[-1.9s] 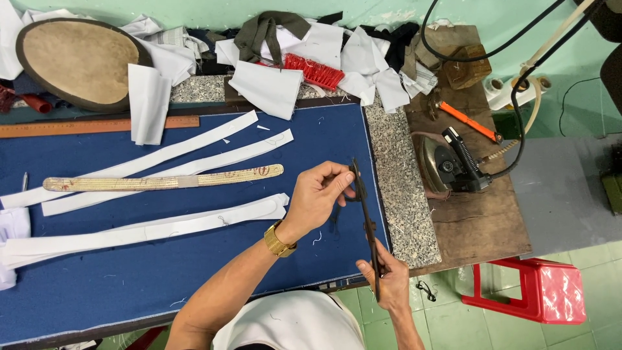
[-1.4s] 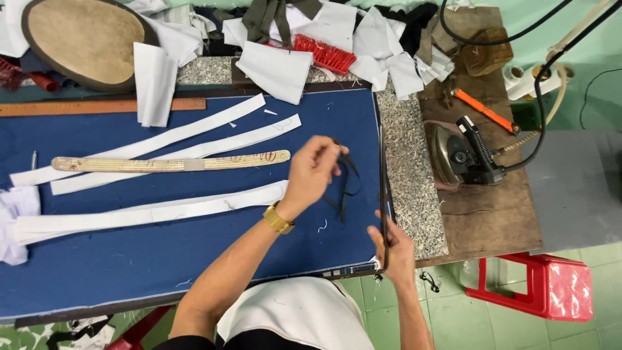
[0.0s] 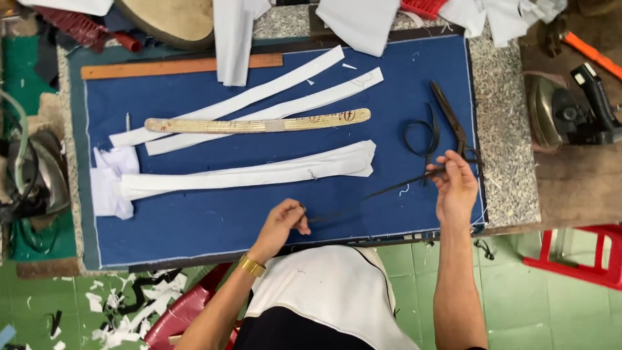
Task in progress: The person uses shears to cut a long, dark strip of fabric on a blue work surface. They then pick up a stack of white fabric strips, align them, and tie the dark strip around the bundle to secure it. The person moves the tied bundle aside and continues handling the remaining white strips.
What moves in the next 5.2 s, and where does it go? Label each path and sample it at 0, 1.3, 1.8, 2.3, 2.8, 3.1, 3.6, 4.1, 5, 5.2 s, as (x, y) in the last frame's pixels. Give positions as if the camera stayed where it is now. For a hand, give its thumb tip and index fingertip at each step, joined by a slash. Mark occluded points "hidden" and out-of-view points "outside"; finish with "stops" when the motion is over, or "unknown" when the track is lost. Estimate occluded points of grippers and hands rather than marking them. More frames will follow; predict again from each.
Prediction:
bundle of white fabric strips: (249, 176) (249, 176) (249, 176) (248, 169) (249, 159) (272, 151) (284, 155) (233, 148) (176, 143) (162, 141)
short dark fabric strip: (403, 183) (397, 153) (395, 124) stops
left hand: (302, 208)/(304, 212) (307, 188)/(300, 177) (323, 169)/(320, 146) (324, 169)/(318, 155) (323, 148)/(312, 131) (346, 167)/(347, 149) (355, 182)/(360, 166) (303, 142)/(297, 120) (160, 111)/(131, 76) (243, 115)/(227, 92)
right hand: (450, 163)/(449, 153) (398, 145)/(395, 135) (403, 168)/(408, 161) (361, 180)/(384, 168) (354, 176)/(371, 151) (407, 175)/(406, 169) (387, 152)/(391, 155) (384, 144)/(388, 151) (405, 145)/(422, 134) (419, 141)/(422, 137)

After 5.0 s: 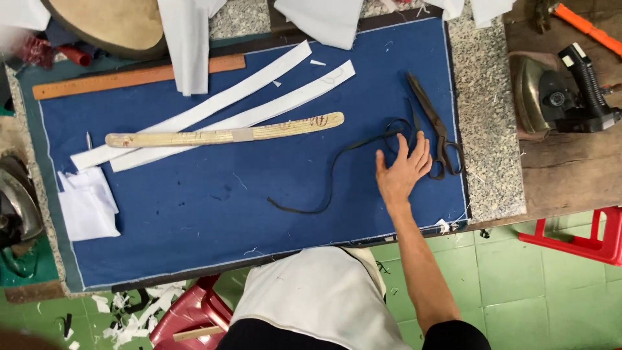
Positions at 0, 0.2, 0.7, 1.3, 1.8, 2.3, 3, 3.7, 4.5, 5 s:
large dark tailor's shears: (438, 126) (438, 126) (438, 126) (437, 130) (435, 151) (366, 219) (356, 189) (435, 148) (422, 147) (422, 147)
bundle of white fabric strips: (133, 169) (117, 170) (211, 162) stops
long looped dark fabric strip: (401, 132) (405, 128) outside (456, 2) stops
short dark fabric strip: (309, 212) (309, 212) (309, 212) (309, 212) (313, 204) (302, 199) (303, 199) (326, 173) (318, 179) (313, 181)
short dark fabric strip: (358, 145) (358, 145) (358, 145) (358, 145) (358, 145) (358, 145) (358, 145) (358, 145) (342, 127) (386, 108)
left hand: (104, 143)/(62, 111) (201, 133)/(180, 111) (286, 136)/(278, 121) (325, 200)/(309, 186) (315, 211)/(306, 206) (301, 203)/(300, 209) (303, 205)/(300, 211) (322, 178)/(319, 181) (308, 173)/(309, 176) (304, 179)/(304, 183)
right hand: (381, 148)/(399, 135) (398, 140)/(401, 135) outside (436, 166)/(434, 149) (426, 182)/(439, 162) (385, 240)/(371, 242) (365, 218)/(367, 202) (419, 178)/(431, 173) (331, 168)/(332, 157) (330, 179)/(321, 156)

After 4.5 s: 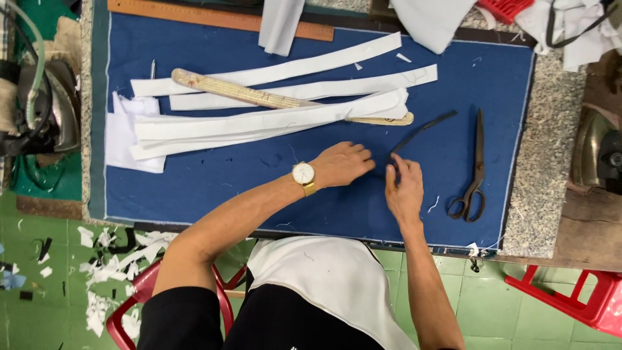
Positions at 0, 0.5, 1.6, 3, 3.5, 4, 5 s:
bundle of white fabric strips: (270, 123) (270, 123) (271, 125) (295, 144) (301, 161) stops
short dark fabric strip: (378, 173) (381, 168) (409, 161) (423, 171) (418, 149) (425, 151) (421, 178)
short dark fabric strip: (421, 128) (458, 123) stops
left hand: (367, 164)/(366, 168) (362, 170)/(360, 173) (337, 124)/(338, 107) (364, 153)/(366, 130) (372, 182)/(382, 158) (380, 180)/(380, 163) (387, 152)/(365, 151)
right hand: (391, 166)/(393, 155) (390, 176)/(390, 151) (397, 193)/(396, 185) (384, 181)/(379, 179) (381, 188)/(378, 183) (390, 185)/(384, 183) (389, 205)/(382, 195)

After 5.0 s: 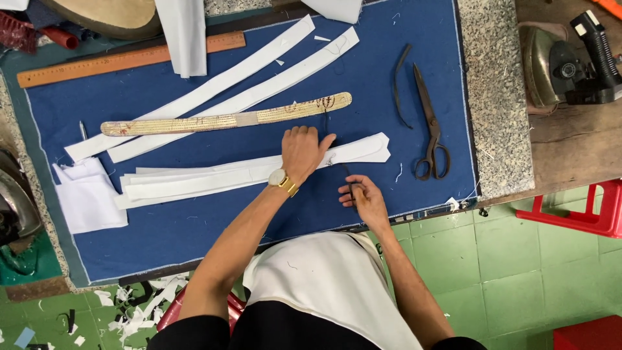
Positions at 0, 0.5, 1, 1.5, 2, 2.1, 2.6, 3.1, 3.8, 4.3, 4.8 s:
short dark fabric strip: (340, 163) (338, 158) (345, 147) (346, 154) (349, 152) (347, 152) (342, 156) stops
left hand: (334, 136)/(314, 142) (335, 134)/(325, 132) (333, 137)/(336, 133) (343, 150)/(346, 152) (345, 153)/(340, 155) (343, 151)/(339, 156) (340, 152)/(340, 157) (336, 137)/(337, 144) (330, 135)/(334, 136) (329, 149)/(337, 156) (341, 152)/(349, 152)
right hand: (355, 187)/(347, 179) (347, 171)/(345, 171) (347, 156)/(348, 152) (346, 158)/(346, 151) (352, 161)/(352, 153) (352, 160)/(352, 154) (339, 162)/(346, 158) (345, 164)/(346, 167) (348, 172)/(351, 176) (348, 155)/(345, 164) (346, 160)/(344, 154)

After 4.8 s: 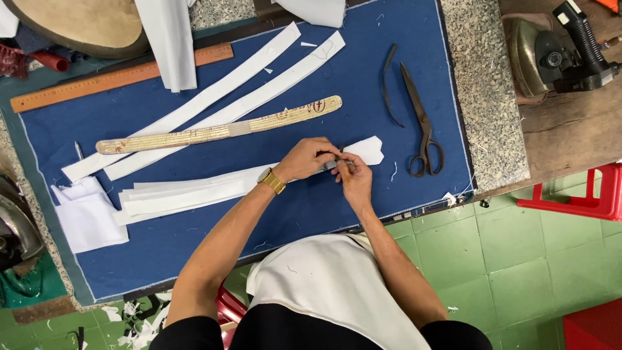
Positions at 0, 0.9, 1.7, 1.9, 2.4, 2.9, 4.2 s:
left hand: (334, 155)/(342, 154) (336, 152)/(336, 152) (323, 160)/(330, 157) (325, 161)/(337, 159) (338, 158)/(335, 159) (340, 157)/(344, 152) (334, 157)/(330, 164)

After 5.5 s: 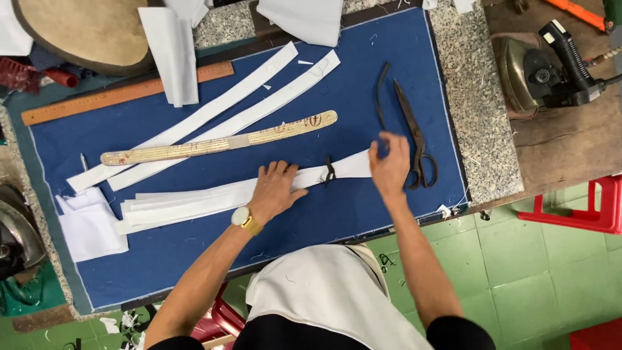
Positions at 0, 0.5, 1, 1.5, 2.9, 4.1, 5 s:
bundle of white fabric strips: (248, 192) (248, 207) (179, 152) (223, 191) (227, 199) (237, 182) (264, 205)
short dark fabric strip: (329, 172) (326, 168) (240, 197) (141, 230) (156, 243) stops
short dark fabric strip: (378, 100) (386, 109) (379, 140) (400, 136) (349, 173) (331, 188) (308, 178)
left hand: (305, 191)/(297, 168) (291, 200)/(289, 189) (191, 155)/(179, 136) (180, 202)/(188, 204) (268, 189)/(260, 164) (261, 170)/(262, 164) (300, 171)/(300, 168)
right hand: (376, 143)/(380, 138) (389, 129)/(391, 124) (381, 156)/(373, 151) (402, 158)/(397, 152) (354, 194)/(350, 188) (342, 194)/(335, 189) (313, 180)/(312, 180)

